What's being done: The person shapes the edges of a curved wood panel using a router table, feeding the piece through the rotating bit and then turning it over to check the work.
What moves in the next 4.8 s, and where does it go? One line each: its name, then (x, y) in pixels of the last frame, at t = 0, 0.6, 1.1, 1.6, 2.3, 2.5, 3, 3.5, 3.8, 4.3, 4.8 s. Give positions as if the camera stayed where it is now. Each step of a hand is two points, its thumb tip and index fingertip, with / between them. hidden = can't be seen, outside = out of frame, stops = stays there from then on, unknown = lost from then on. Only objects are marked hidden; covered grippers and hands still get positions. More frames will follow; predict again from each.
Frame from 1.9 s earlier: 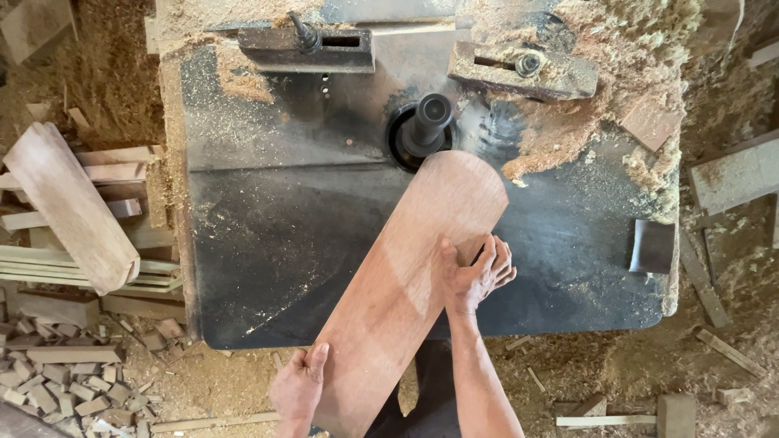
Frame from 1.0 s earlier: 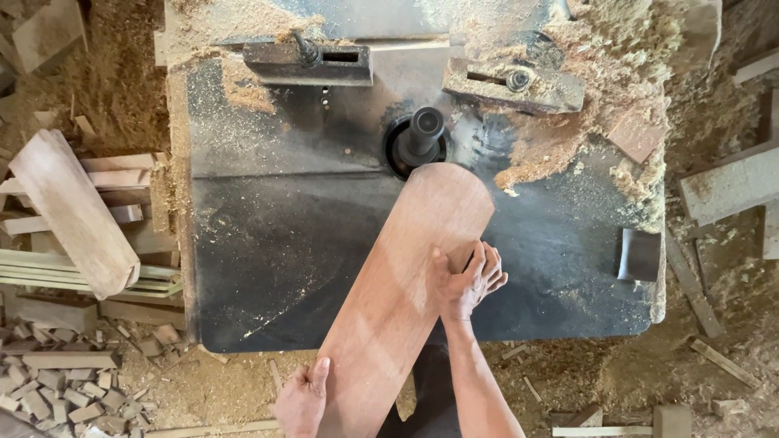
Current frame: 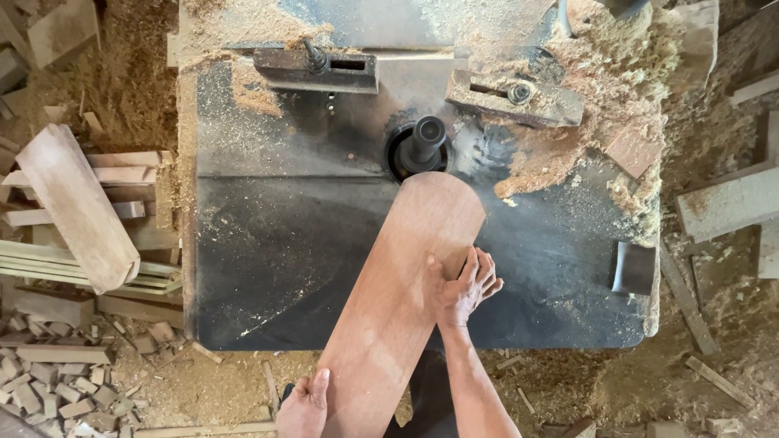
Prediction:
left hand: (323, 369)/(317, 389) (326, 374)/(313, 384) (330, 376)/(322, 394) (331, 378)/(330, 408) (333, 379)/(331, 411) (333, 379)/(329, 415) (334, 380)/(331, 414) stops

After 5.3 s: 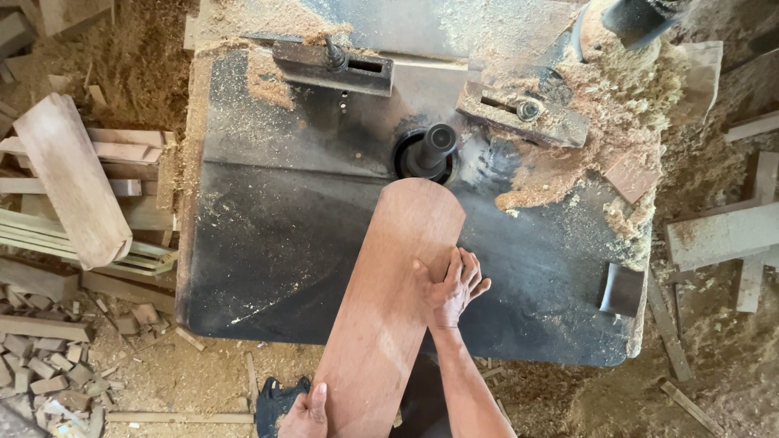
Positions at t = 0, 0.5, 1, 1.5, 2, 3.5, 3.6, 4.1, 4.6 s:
wood panel with rounded end: (382, 316) (379, 319) (333, 356) (365, 322) (371, 326) (343, 283) (360, 294) (404, 321) (377, 318)
left hand: (321, 382)/(319, 412) (323, 388)/(321, 420) outside (294, 396)/(288, 368) (299, 400)/(281, 359) (234, 343)/(230, 322) (257, 350)/(244, 345) (328, 337)/(295, 316) (341, 375)/(353, 345)
right hand: (414, 262)/(455, 252) (409, 264)/(449, 251) (443, 308)/(461, 294) (514, 368)/(521, 358) (509, 320)/(525, 309) (478, 350)/(481, 344) (486, 350)/(489, 342) (467, 355)/(471, 364) (488, 344)/(498, 342)

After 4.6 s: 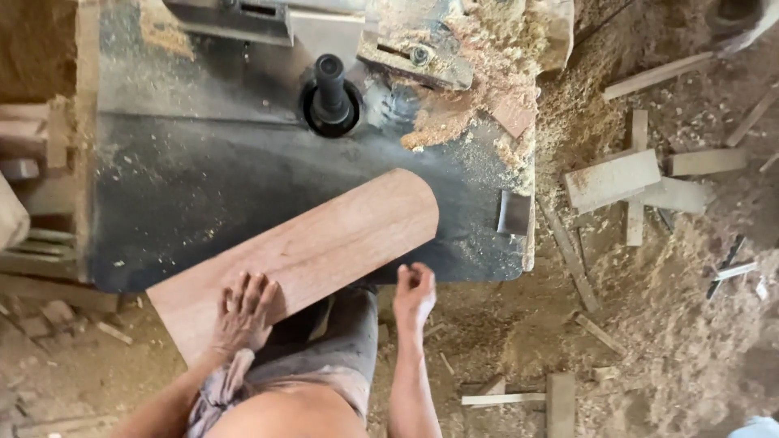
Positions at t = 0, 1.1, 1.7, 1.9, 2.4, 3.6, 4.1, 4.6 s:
wood panel with rounded end: (301, 259) (308, 263) (261, 255) (255, 251) (248, 249) (251, 255) stops
left hand: (270, 319)/(276, 283) (274, 325)/(276, 285) (204, 298)/(224, 264) (200, 296)/(215, 261) (215, 286)/(214, 258) (219, 279)/(216, 260) (219, 278)/(217, 259) (217, 284)/(218, 263)
right hand: (403, 268)/(413, 268) (440, 239)/(447, 237) (387, 290)/(394, 282) (434, 262)/(439, 255) (455, 237)/(463, 233) stops

